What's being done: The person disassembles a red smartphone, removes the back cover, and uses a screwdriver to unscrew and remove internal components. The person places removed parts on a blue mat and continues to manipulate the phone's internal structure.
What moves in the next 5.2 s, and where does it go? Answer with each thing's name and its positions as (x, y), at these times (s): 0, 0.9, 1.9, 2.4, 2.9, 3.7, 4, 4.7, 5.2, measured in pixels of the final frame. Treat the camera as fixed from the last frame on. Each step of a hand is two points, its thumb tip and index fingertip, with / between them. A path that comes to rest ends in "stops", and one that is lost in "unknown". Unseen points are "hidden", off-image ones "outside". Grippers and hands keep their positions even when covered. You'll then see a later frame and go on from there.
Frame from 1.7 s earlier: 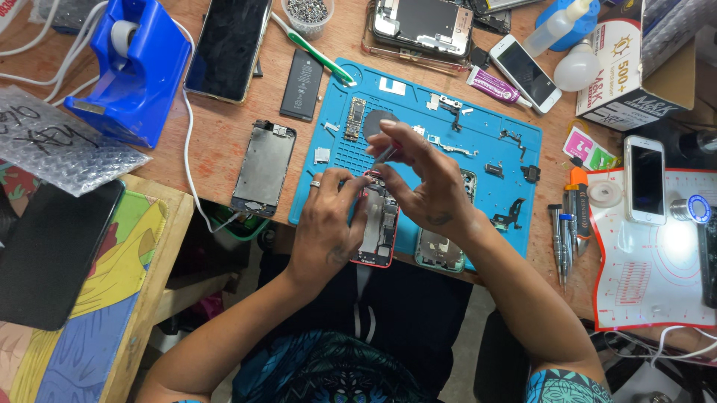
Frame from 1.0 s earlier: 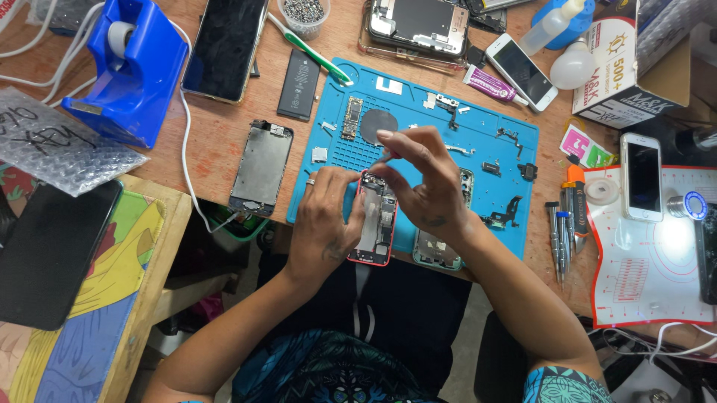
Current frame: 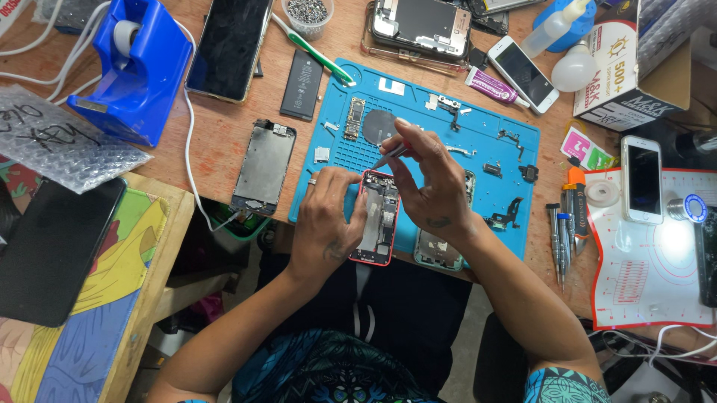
precision screwdriver with red cap: (391, 154) (403, 160) (413, 154) stops
left hand: (365, 196)/(357, 180) (350, 188)/(346, 188) (309, 178)/(312, 171) (372, 186)/(370, 175) (373, 178)/(370, 177) (316, 175)/(315, 170) stops
right hand: (387, 163)/(398, 122) (394, 172)/(419, 128) (407, 164)/(437, 120) (417, 155)/(453, 111) (419, 155)/(455, 111) (417, 155)/(453, 112) (414, 155)/(448, 113) stops

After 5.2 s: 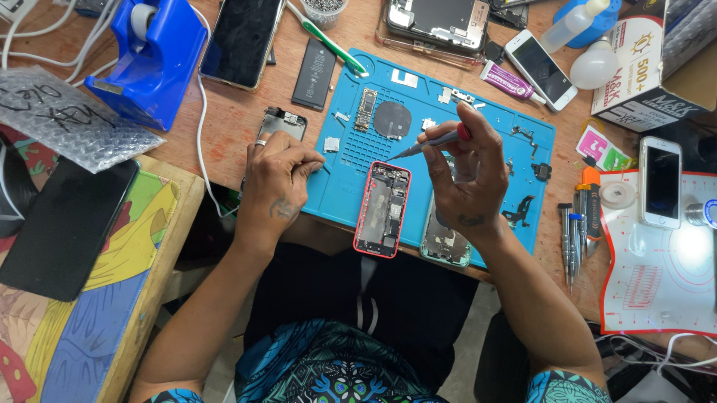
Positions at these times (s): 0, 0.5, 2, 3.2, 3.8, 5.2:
precision screwdriver with red cap: (429, 143) (428, 143) (432, 142) (430, 144) (428, 147) (417, 184)
left hand: (320, 163)/(322, 161) (317, 177)/(319, 175) (347, 192)/(345, 178) (395, 185)/(386, 188) (400, 182)/(385, 188) (388, 231)/(387, 219)
right hand: (426, 150)/(461, 107) (425, 150)/(459, 107) (425, 148)/(457, 104) (419, 150)/(444, 108) (416, 152)/(441, 111) (416, 169)/(408, 134)

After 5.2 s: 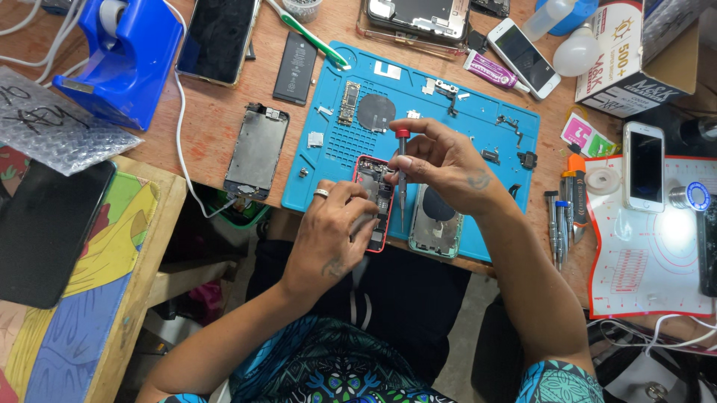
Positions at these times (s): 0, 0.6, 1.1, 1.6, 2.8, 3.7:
precision screwdriver with red cap: (402, 177) (400, 179) (401, 177) (406, 170) (409, 168) (416, 161)
left hand: (374, 225)/(373, 212) (376, 225)/(375, 214) (374, 225)/(373, 214) (376, 224)/(375, 215) (377, 224)/(375, 216) (381, 206)/(374, 200)
right hand: (401, 161)/(392, 127) (400, 160)/(388, 129) (401, 162)/(390, 129) (404, 154)/(393, 124) (404, 151)/(393, 125) (415, 147)/(402, 115)

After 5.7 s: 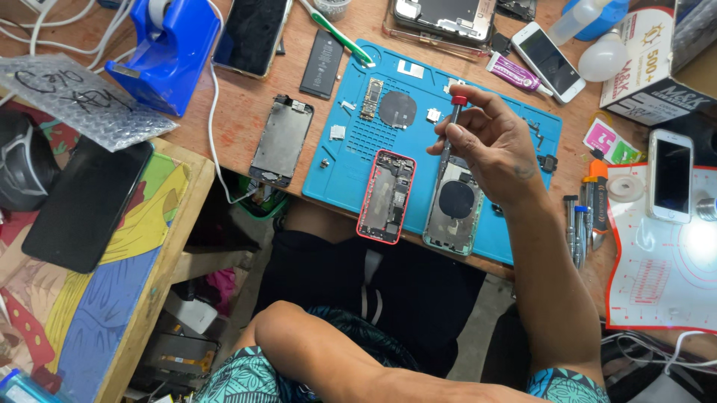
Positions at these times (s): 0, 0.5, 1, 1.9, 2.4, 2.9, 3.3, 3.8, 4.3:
precision screwdriver with red cap: (449, 139) (446, 143) (441, 148) (425, 154) (432, 168) (436, 194) (422, 191) stops
right hand: (452, 129)/(452, 93) (447, 132)/(448, 94) (443, 136)/(446, 97) (421, 158)/(432, 120) (430, 173)/(448, 137) (433, 202)/(459, 179) (419, 198)/(439, 174) (416, 195)/(437, 173) (405, 196)/(434, 177)

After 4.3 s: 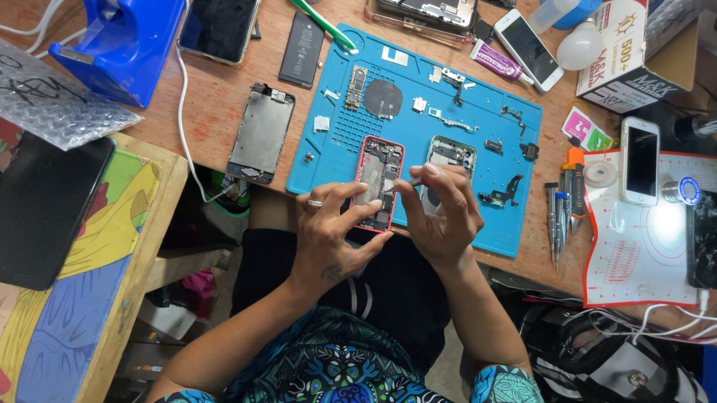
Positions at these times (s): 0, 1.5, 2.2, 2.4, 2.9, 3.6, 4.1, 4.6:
precision screwdriver with red cap: (411, 182) (409, 187) (412, 183) (411, 180) (417, 178) (424, 185) (432, 186) (439, 189)
left hand: (386, 240)/(377, 208) (389, 238)/(373, 195) (390, 242)/(373, 195) (392, 240)/(373, 194) (393, 240)/(375, 193) (378, 208)/(373, 193) (315, 178)/(312, 169) (309, 183)/(308, 174)
right hand: (395, 187)/(427, 167) (399, 195)/(421, 172) (401, 192)/(429, 167) (404, 189)/(432, 162) (409, 188)/(446, 158) (418, 193)/(466, 165) (426, 194)/(478, 167) (432, 197)/(489, 170)

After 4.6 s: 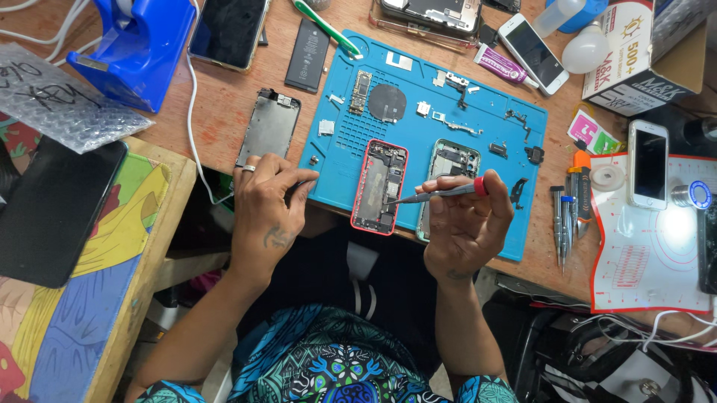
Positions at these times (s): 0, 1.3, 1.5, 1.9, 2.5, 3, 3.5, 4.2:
precision screwdriver with red cap: (441, 193) (419, 201) (414, 201) (410, 202) (408, 204) (407, 208) (421, 204) (434, 211)
left hand: (314, 186)/(313, 177) (378, 244)/(371, 207) (379, 243)/(370, 213) (380, 241)/(369, 215) (380, 242)/(368, 217) (381, 242)/(377, 210) (380, 242)/(373, 206) (363, 215)/(359, 206)
right hand: (435, 200)/(491, 173) (412, 210)/(448, 186) (409, 211)/(441, 188) (394, 212)/(425, 191) (405, 219)/(425, 191) (411, 213)/(433, 192) (427, 209)/(456, 187) (442, 218)/(482, 195)

